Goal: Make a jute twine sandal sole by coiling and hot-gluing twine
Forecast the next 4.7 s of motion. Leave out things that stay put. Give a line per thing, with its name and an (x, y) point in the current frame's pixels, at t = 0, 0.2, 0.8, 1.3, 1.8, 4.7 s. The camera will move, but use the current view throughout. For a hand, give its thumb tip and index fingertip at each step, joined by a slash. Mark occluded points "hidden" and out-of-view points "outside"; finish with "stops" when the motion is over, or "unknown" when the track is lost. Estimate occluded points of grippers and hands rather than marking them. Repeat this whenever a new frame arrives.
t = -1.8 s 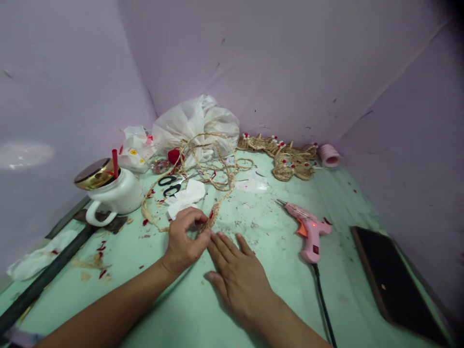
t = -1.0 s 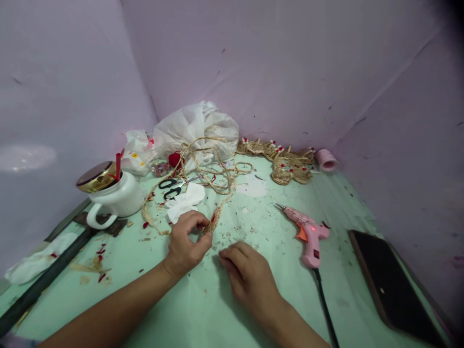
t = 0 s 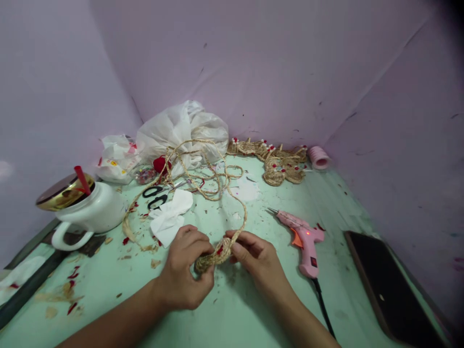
coiled jute sandal sole: (215, 256) (226, 250) (203, 231) (198, 225) (198, 226) (210, 227)
pink hot glue gun: (305, 238) (305, 238) (305, 238) (304, 235) (315, 227) (279, 256)
left hand: (208, 265)/(215, 256) (211, 258)/(222, 247) (216, 241)/(213, 246) (207, 235)/(198, 241) (207, 238)/(203, 241) (223, 237)/(215, 245)
right hand: (231, 243)/(226, 234) (238, 248)/(233, 239) (229, 251)/(226, 239) (296, 250)/(316, 272) (299, 240)/(296, 235) (279, 273)/(264, 252)

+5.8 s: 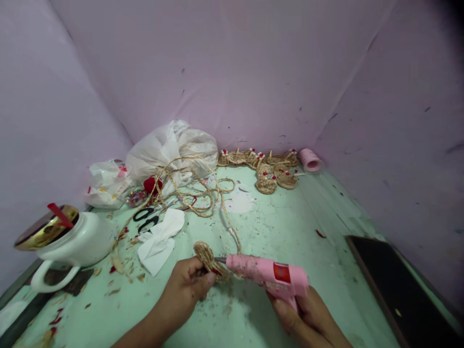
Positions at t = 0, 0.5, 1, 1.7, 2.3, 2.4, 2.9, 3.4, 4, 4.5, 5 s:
coiled jute sandal sole: (210, 260) (212, 263) (213, 264) (210, 260) (198, 252) (197, 251) (198, 255) (207, 266) (209, 262) (208, 266) (212, 273)
pink hot glue gun: (274, 276) (278, 278) (279, 278) (274, 278) (297, 238) stops
long jute twine strand: (225, 212) (225, 212) (225, 212) (225, 212) (225, 212) (225, 212) (225, 212) (237, 227) (237, 231) stops
left hand: (224, 277)/(221, 279) (224, 276)/(221, 284) (225, 277)/(223, 285) (223, 276)/(219, 282) (211, 266)/(202, 278) (209, 263)/(200, 276) (206, 267)/(204, 275) (212, 282)/(209, 288) (207, 273)/(209, 281) (208, 274)/(216, 277) (209, 282)/(218, 286)
right hand: (274, 299)/(254, 271) (278, 306)/(254, 269) (276, 307)/(254, 267) (273, 303)/(249, 268) (293, 242)/(291, 249) (301, 241)/(294, 241) (239, 245)/(215, 243) (254, 326)/(242, 334) (237, 328)/(236, 342) (231, 303)/(235, 310) (235, 289)/(232, 296)

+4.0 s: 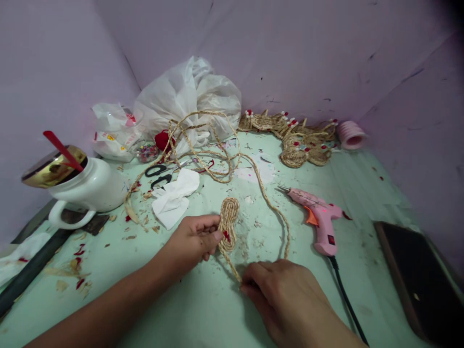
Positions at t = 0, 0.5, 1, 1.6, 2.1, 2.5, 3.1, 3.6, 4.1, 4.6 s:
coiled jute sandal sole: (228, 224) (226, 228) (229, 234) (229, 243) (230, 243) (231, 243) (233, 243) (232, 244) (238, 238) (239, 237)
long jute twine strand: (267, 198) (267, 199) (270, 197) (271, 196) (270, 195) (269, 194) (269, 195) (269, 195) (276, 197) (276, 192)
left hand: (228, 234)/(227, 242) (228, 235)/(233, 239) (228, 243)/(233, 246) (220, 250)/(221, 247) (221, 252)/(221, 246) (220, 251)/(218, 250) (222, 254)/(223, 250) (226, 255)/(222, 252) (233, 250)/(224, 246) (234, 247)/(225, 245)
right hand: (251, 284)/(249, 294) (250, 264)/(252, 270) (256, 253)/(251, 258) (243, 252)/(245, 255) (246, 255)/(240, 255) (243, 247)/(243, 253) (246, 242)/(246, 248) (246, 243)/(248, 254) (254, 248)/(253, 250) (260, 240)/(250, 242)

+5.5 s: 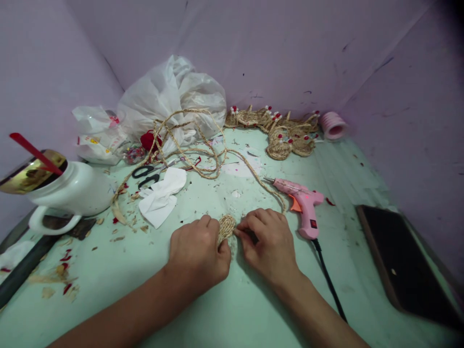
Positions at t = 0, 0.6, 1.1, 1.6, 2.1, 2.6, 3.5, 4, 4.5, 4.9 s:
coiled jute sandal sole: (225, 230) (230, 237) (223, 238) (221, 239) (223, 238) (224, 237) (228, 232) (234, 242) (236, 257) (238, 262)
long jute twine strand: (258, 182) (258, 180) (254, 179) (251, 176) (251, 176) (251, 176) (270, 199) (247, 190) stops
left hand: (220, 239)/(214, 239) (221, 247)/(222, 243) (220, 245)/(221, 247) (219, 249)/(224, 245) (218, 247)/(221, 248) (222, 244)/(223, 243) (221, 238)/(221, 234) (223, 248)/(226, 242) (227, 263)/(230, 258) (226, 261)/(230, 257)
right hand: (240, 227)/(240, 230) (236, 247)/(232, 243) (233, 244)/(225, 244) (232, 242)/(224, 242) (232, 243)/(224, 243) (235, 244)/(227, 245) (304, 218)/(304, 213) (264, 228)/(259, 226) (251, 254)/(239, 258) (259, 244)/(252, 245)

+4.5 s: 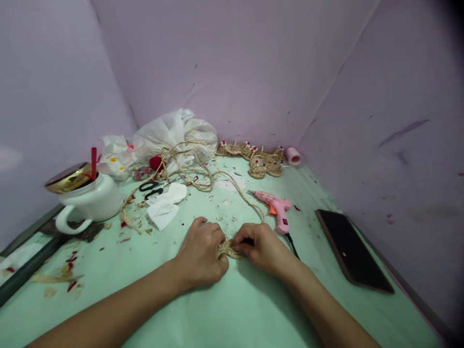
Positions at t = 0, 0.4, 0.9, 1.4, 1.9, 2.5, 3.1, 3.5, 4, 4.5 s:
coiled jute sandal sole: (228, 249) (230, 249) (216, 221) (208, 215) (206, 214) (208, 215) (207, 216) (209, 216) (211, 218) (215, 218)
pink hot glue gun: (278, 207) (278, 207) (275, 206) (298, 196) (267, 217) (263, 220) (267, 217) stops
left hand: (221, 254)/(224, 251) (220, 252)/(224, 249) (209, 228)/(212, 222) (201, 222)/(203, 218) (200, 221)/(203, 216) (202, 221)/(205, 217) (201, 221)/(204, 216) (202, 222)/(205, 217) (205, 223)/(208, 217) (205, 222)/(211, 217)
right hand: (240, 247)/(231, 249) (245, 231)/(240, 232) (274, 223)/(290, 238) (281, 213)/(285, 206) (265, 232)/(257, 232) (261, 236)/(257, 240) (264, 234)/(261, 239) (264, 233)/(262, 238) (265, 230)/(266, 237) (267, 230)/(268, 239)

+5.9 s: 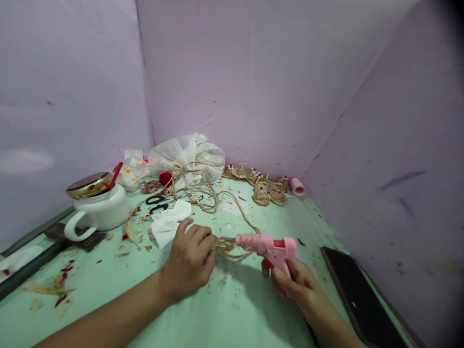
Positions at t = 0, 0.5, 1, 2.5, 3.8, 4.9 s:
coiled jute sandal sole: (223, 246) (213, 249) (217, 263) (219, 270) (222, 280) (223, 282)
pink hot glue gun: (273, 249) (295, 234) (285, 229) stops
long jute twine strand: (241, 210) (241, 210) (241, 210) (245, 217) (243, 224) (233, 222)
left hand: (211, 248)/(217, 242) (203, 253)/(208, 249) (207, 267)/(212, 262) (209, 274)/(217, 270) (211, 276)/(224, 277) (211, 277)/(223, 279)
right hand: (272, 266)/(270, 276) (288, 234)/(289, 240) (244, 261)/(239, 257) (244, 260)/(238, 264) (254, 277)/(250, 288) (231, 264)/(232, 269)

